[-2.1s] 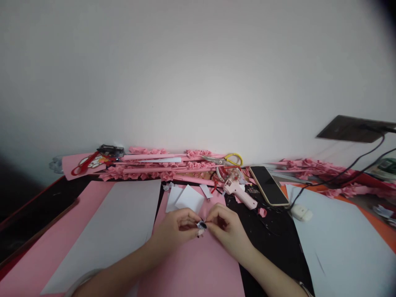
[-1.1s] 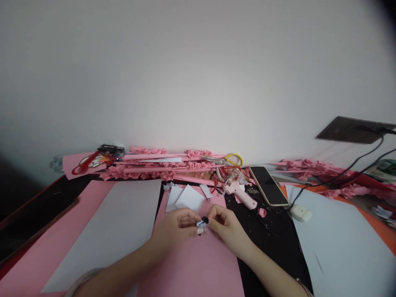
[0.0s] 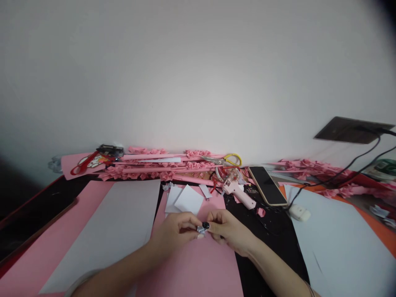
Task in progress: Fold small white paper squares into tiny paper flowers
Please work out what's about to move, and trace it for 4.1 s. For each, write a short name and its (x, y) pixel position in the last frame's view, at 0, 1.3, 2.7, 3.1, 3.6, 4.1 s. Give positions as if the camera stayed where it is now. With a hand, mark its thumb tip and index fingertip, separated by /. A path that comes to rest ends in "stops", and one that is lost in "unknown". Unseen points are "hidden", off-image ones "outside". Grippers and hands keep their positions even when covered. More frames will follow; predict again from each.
left hand: (201, 236)/(203, 231) (200, 234)/(203, 226) (199, 234)/(204, 228) (199, 236)/(205, 234) (201, 236)/(206, 231) (201, 228)/(203, 221)
right hand: (204, 223)/(211, 227) (201, 226)/(205, 226) (203, 220)/(211, 226) (205, 225)/(214, 227) (206, 225)/(215, 228) (210, 208)/(216, 216)

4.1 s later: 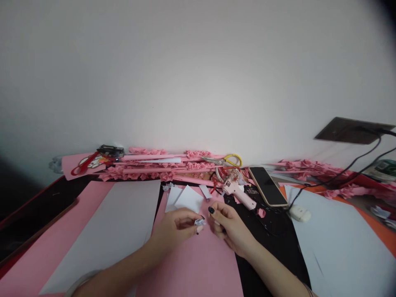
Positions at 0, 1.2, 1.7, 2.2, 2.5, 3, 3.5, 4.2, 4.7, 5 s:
tiny white paper flower: (200, 223) (202, 233) (205, 240) (205, 240) (204, 238) (204, 237) (200, 226) (198, 230) (199, 232) (200, 233)
left hand: (201, 229)/(203, 222) (200, 237)/(200, 235) (203, 247)/(201, 239) (203, 245)/(203, 239) (202, 244)/(203, 237) (203, 244)/(203, 237) (202, 233)/(202, 225) (197, 235)/(200, 232) stops
right hand: (210, 209)/(216, 217) (201, 227)/(211, 230) (205, 234)/(215, 234) (206, 236)/(214, 234) (206, 235)/(215, 234) (206, 235)/(214, 233) (210, 211)/(216, 219) (202, 227)/(203, 230) (200, 229)/(208, 234) (200, 230)/(207, 233)

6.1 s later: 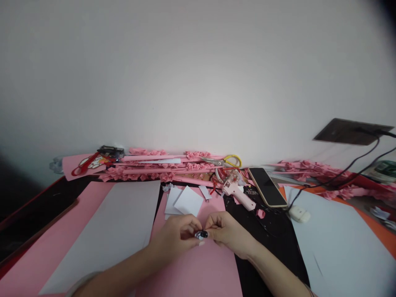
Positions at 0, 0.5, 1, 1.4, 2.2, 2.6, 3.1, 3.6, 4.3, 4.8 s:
tiny white paper flower: (200, 236) (197, 221) (197, 219) (208, 218) (200, 235) (210, 235) (200, 224) (198, 220) (197, 219) (181, 195)
left hand: (200, 243)/(201, 235) (200, 225)/(199, 219) (200, 220)/(198, 217) (192, 205)/(196, 209) (203, 244)/(208, 238) (207, 239)/(208, 223) (205, 226)/(206, 220) (200, 221)/(201, 217) (199, 220)/(200, 215) (183, 196)/(184, 190)
right hand: (200, 234)/(209, 234) (212, 209)/(215, 220) (214, 209)/(218, 216) (219, 202)/(224, 219) (221, 209)/(222, 227) (223, 206)/(223, 220) (223, 205)/(223, 218) (227, 201)/(226, 213) (229, 199)/(230, 209) (223, 202)/(230, 222)

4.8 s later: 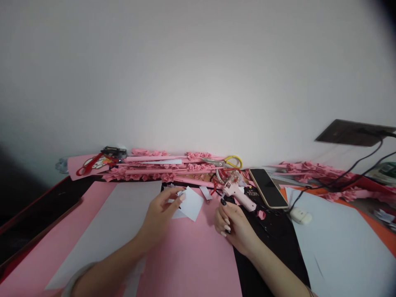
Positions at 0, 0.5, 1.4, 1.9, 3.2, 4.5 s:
tiny white paper flower: (181, 195) (167, 185) hidden hidden (167, 192) (167, 192)
small white paper square: (191, 204) (191, 204) (192, 204) (193, 206) (197, 216) (196, 215)
left hand: (183, 196)/(184, 190) (167, 182)/(171, 176) (184, 205)/(184, 197) (184, 204)/(183, 205) (202, 223)/(208, 213) unknown
right hand: (222, 202)/(228, 221) (221, 203)/(224, 216) (218, 207)/(221, 219) (217, 207)/(219, 217) (211, 224)/(194, 210) (207, 233)/(192, 211)

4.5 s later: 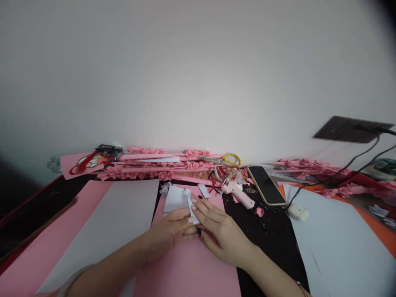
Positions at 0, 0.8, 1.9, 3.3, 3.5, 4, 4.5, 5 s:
small white paper square: (194, 214) (199, 219) (203, 218) (203, 221) (200, 216) (200, 218) (206, 239) (208, 246)
right hand: (205, 232)/(190, 209) (206, 222)/(204, 211) (202, 221)/(202, 230) (204, 215)/(209, 233) (204, 215)/(210, 228) (203, 225)/(209, 235) (203, 223)/(211, 228) (208, 211)/(219, 233)

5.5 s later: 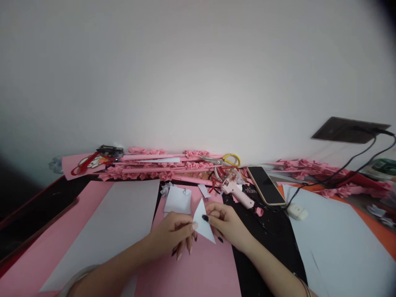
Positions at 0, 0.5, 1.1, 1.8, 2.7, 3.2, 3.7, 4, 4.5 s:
small white paper square: (203, 222) (202, 227) (200, 234) (196, 220) (201, 226) (202, 215) (199, 212) stops
left hand: (197, 222)/(193, 238) (195, 216)/(194, 230) (196, 228)/(198, 226) (194, 217)/(195, 218) (200, 225)/(206, 228) (203, 231)/(206, 229) (203, 223)/(205, 222) (202, 223)/(205, 220) (200, 225)/(206, 216)
right hand: (204, 214)/(205, 216) (203, 219)/(203, 220) (201, 226)/(205, 221) (204, 221)/(199, 208) (203, 223)/(194, 225) (205, 214)/(198, 213) (213, 217)/(200, 200) (215, 220)/(197, 205) (213, 220)/(196, 210)

